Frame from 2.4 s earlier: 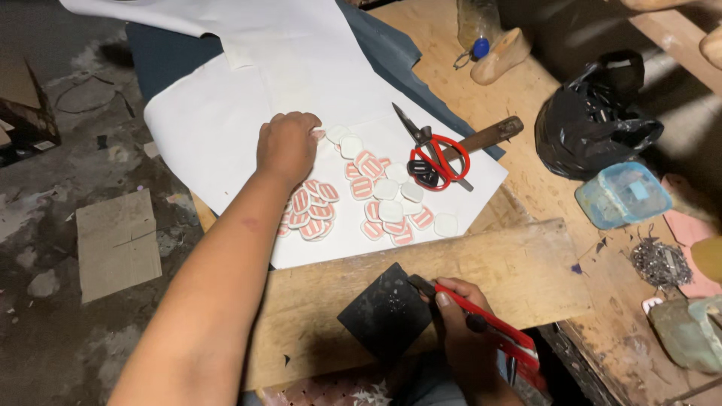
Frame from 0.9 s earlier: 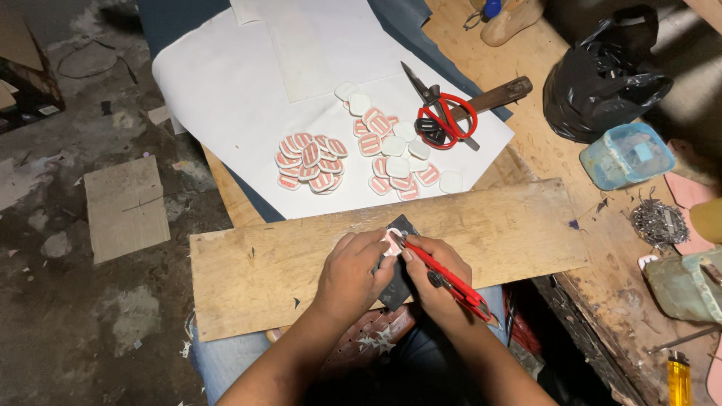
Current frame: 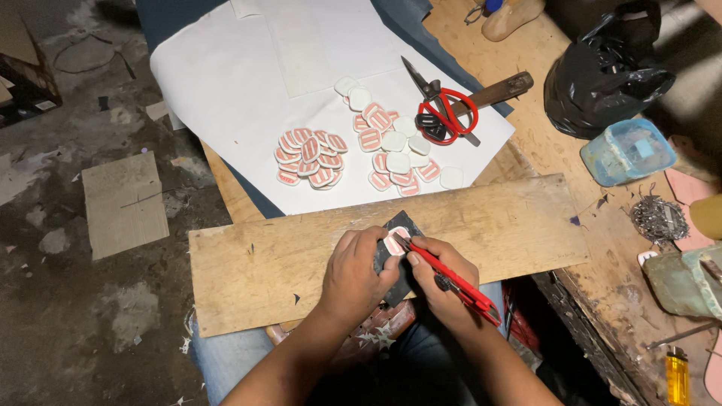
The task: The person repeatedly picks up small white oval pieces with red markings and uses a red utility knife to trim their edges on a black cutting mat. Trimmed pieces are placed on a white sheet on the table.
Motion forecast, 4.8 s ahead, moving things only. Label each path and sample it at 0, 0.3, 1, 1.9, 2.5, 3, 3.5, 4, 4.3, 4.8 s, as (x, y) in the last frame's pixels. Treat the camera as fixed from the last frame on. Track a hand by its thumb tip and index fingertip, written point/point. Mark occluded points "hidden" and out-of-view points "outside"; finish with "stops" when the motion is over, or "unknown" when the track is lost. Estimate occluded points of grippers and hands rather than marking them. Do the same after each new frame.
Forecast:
red utility knife: (449, 281) (431, 292) (447, 287) (449, 288) (466, 265) (465, 267) (471, 263) (456, 265) (450, 271) (443, 271)
white oval piece with red markings: (396, 240) (398, 237) (401, 237) (402, 237) (323, 143) (331, 149) (338, 156) stops
white oval piece with red markings: (370, 140) (370, 140) (370, 140) (370, 140) (370, 140) (379, 187) (389, 237) stops
left hand: (395, 260)/(383, 232) (395, 259)/(384, 233) (392, 241)/(380, 219) (389, 241)/(382, 231) (314, 142)/(318, 132) (369, 141)/(375, 136) (393, 250)/(383, 224) (391, 256)/(387, 239) stops
right hand: (412, 257)/(417, 239) (398, 261)/(404, 246) (412, 263)/(417, 245) (414, 265)/(419, 254) (436, 244)/(435, 233) (435, 247)/(432, 234) (443, 242)/(442, 230) (423, 248)/(427, 234) (416, 250)/(420, 234) (409, 248)/(412, 236)

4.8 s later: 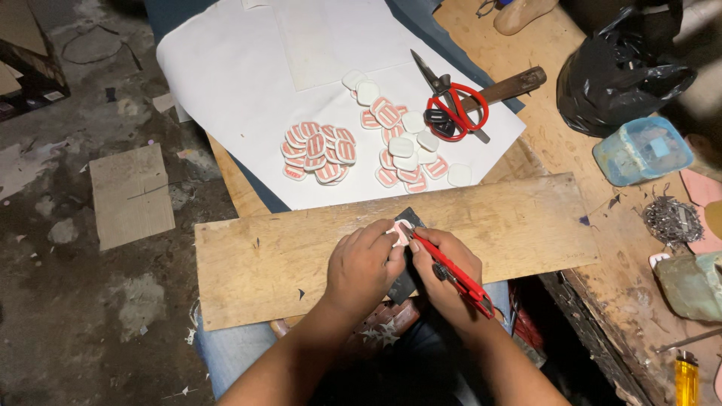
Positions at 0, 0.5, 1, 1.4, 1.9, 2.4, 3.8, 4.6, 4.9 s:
red utility knife: (449, 270) (479, 257) (467, 234) (465, 262) (453, 272) (461, 272) (471, 256) (475, 251) (477, 265)
white oval piece with red markings: (399, 232) (400, 232) (395, 237) (400, 236) (401, 236) (404, 236) hidden (340, 136) (340, 136)
white oval piece with red markings: (386, 113) (386, 113) (386, 113) (386, 113) (386, 113) (386, 113) (395, 113) (390, 237) (404, 239)
left hand: (399, 251)/(395, 238) (400, 249)/(394, 225) (394, 261)/(392, 247) (399, 253)/(396, 234) (400, 255)/(395, 236) (404, 255)/(399, 244) (381, 121)/(398, 109) (396, 258)/(386, 231) (400, 260)/(399, 239)
right hand: (415, 246)/(419, 233) (441, 233)/(437, 222) (436, 213)/(432, 201) (431, 244)/(433, 228) (420, 246)/(422, 232) (423, 253)/(425, 246) (442, 237)/(437, 227) (446, 230)/(443, 220) (444, 243)/(446, 228)

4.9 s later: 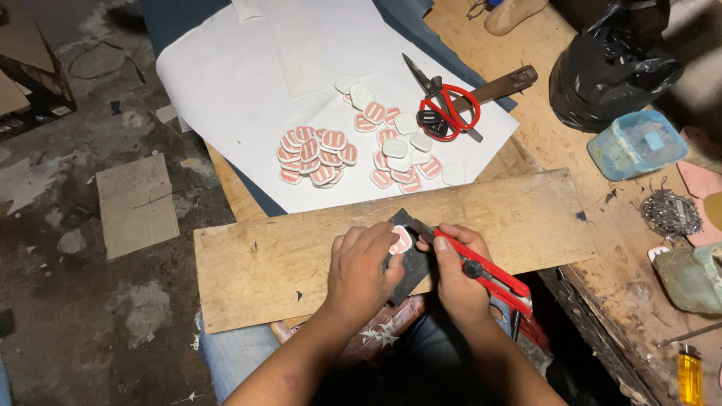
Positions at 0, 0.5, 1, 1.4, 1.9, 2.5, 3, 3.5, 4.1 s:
red utility knife: (474, 264) (454, 273) (455, 272) (441, 289) (425, 297) (442, 295) (466, 265) (461, 269) (461, 271)
white oval piece with red markings: (399, 239) (396, 240) (397, 239) (395, 239) (397, 238) (401, 242) (376, 215) hidden hidden
white oval piece with red markings: (375, 112) (375, 112) (375, 112) (375, 112) (375, 112) (375, 112) (375, 112) (375, 112) (378, 135)
left hand: (397, 260)/(395, 240) (395, 259)/(392, 243) (396, 257)/(392, 243) (394, 260)/(390, 248) (391, 264)/(390, 248) (395, 246)/(391, 234) (365, 218)/(364, 210) (344, 129)/(353, 123) (376, 134)/(374, 117)
right hand: (440, 242)/(442, 228) (415, 253)/(421, 238) (416, 253)/(417, 246) (405, 263)/(412, 246) (397, 265)/(400, 251) (411, 270)/(417, 255) (437, 243)/(433, 228) (431, 249)/(428, 234) (431, 249)/(426, 236)

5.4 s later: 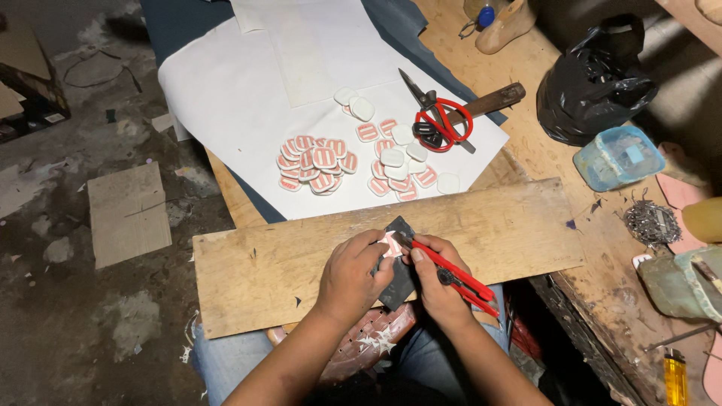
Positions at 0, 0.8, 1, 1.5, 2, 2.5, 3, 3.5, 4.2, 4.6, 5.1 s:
red utility knife: (449, 272) (450, 267) (444, 281) (420, 293) (433, 300) (449, 299) (464, 271) (473, 269) (457, 271) (450, 274) (448, 272)
white oval piece with red markings: (390, 244) (392, 242) (392, 243) (393, 240) (399, 247) (398, 244) (362, 200) (326, 156) stops
white oval piece with red markings: hidden hidden hidden hidden hidden hidden hidden (393, 157) (394, 246) stops
left hand: (388, 262)/(386, 248) (392, 259)/(387, 251) (389, 262)/(387, 252) (387, 259)/(385, 253) (386, 257)/(388, 243) (384, 248)/(388, 236) (330, 147)/(334, 136) (385, 164)/(394, 152) (390, 265)/(389, 248) (388, 264)/(388, 248) (395, 262)/(388, 252)
right hand: (417, 254)/(417, 238) (414, 251)/(418, 243) (410, 255)/(416, 240) (393, 261)/(397, 250) (402, 269)/(408, 257) (417, 268)/(424, 254) (433, 251)/(430, 238) (449, 248)/(441, 236) (425, 255)/(426, 241) (418, 256)/(420, 242) (411, 254)/(413, 246)

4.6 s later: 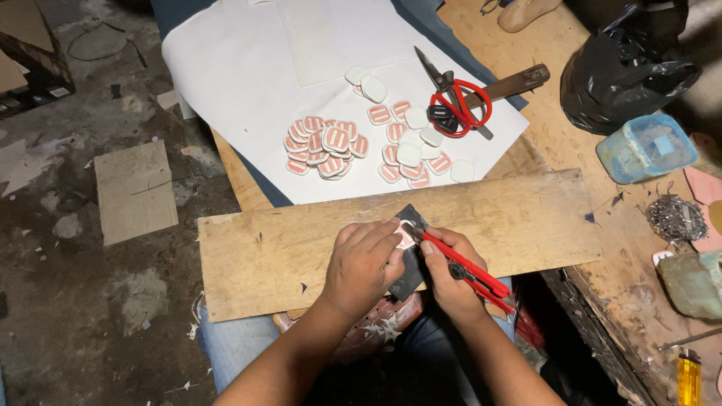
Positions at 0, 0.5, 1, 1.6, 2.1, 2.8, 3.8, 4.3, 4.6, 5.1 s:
red utility knife: (460, 265) (459, 264) (461, 267) (435, 288) (461, 279) (451, 280) (465, 275) (477, 271) (474, 264) (457, 271)
white oval piece with red markings: (404, 235) (404, 233) (403, 233) (405, 230) (407, 234) (407, 232) (359, 166) (334, 132) stops
white oval piece with red markings: (408, 155) (408, 155) (408, 155) (408, 155) (408, 155) (408, 155) (408, 155) (416, 191) (408, 237) (403, 237)
left hand: (397, 253)/(397, 237) (404, 251)/(397, 240) (401, 252)/(398, 240) (397, 253)/(396, 237) (400, 245)/(397, 225) (394, 230)/(388, 225) (372, 138)/(381, 136) (389, 203)/(391, 196) (384, 264)/(390, 248) (399, 259)/(394, 239)
right hand: (428, 246)/(430, 231) (421, 244)/(423, 236) (422, 247)/(427, 231) (403, 252)/(408, 240) (425, 258)/(430, 240) (418, 258)/(421, 245) (436, 253)/(438, 238) (451, 246)/(450, 234) (445, 244)/(446, 232) (420, 252)/(423, 237)

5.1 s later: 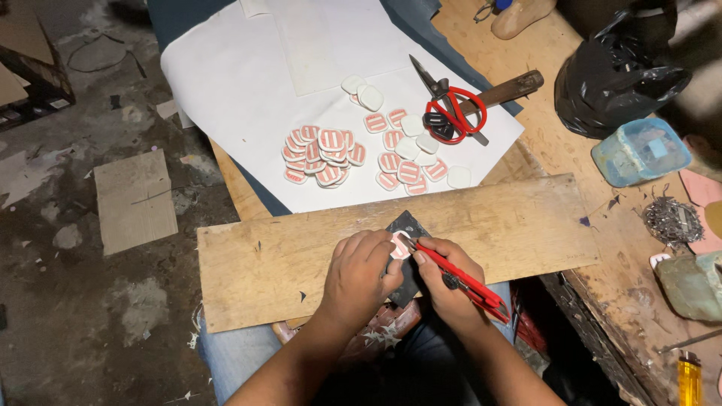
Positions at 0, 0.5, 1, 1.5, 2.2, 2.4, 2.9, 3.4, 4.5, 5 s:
red utility knife: (456, 276) (462, 275) (450, 289) (437, 300) (462, 291) (463, 289) (478, 270) (469, 247) (457, 286) (445, 288)
white oval piece with red markings: (399, 245) (402, 244) (401, 243) (402, 242) (404, 242) (401, 244) (401, 252) (401, 264) (402, 244) (400, 244)
left hand: (397, 265)/(392, 245) (400, 262)/(395, 249) (399, 265)/(393, 252) (397, 264)/(394, 254) (396, 261)/(393, 231) (395, 253)/(399, 226) (387, 256)/(401, 233) (386, 283)/(403, 260) (400, 263)/(392, 250) (397, 263)/(392, 248)
right hand: (419, 257)/(421, 243) (421, 261)/(422, 250) (414, 266)/(417, 250) (405, 272)/(408, 259) (423, 270)/(426, 252) (424, 273)/(425, 257) (450, 249)/(441, 234) (445, 223)/(436, 208) (421, 261)/(423, 250) (410, 260)/(412, 244)

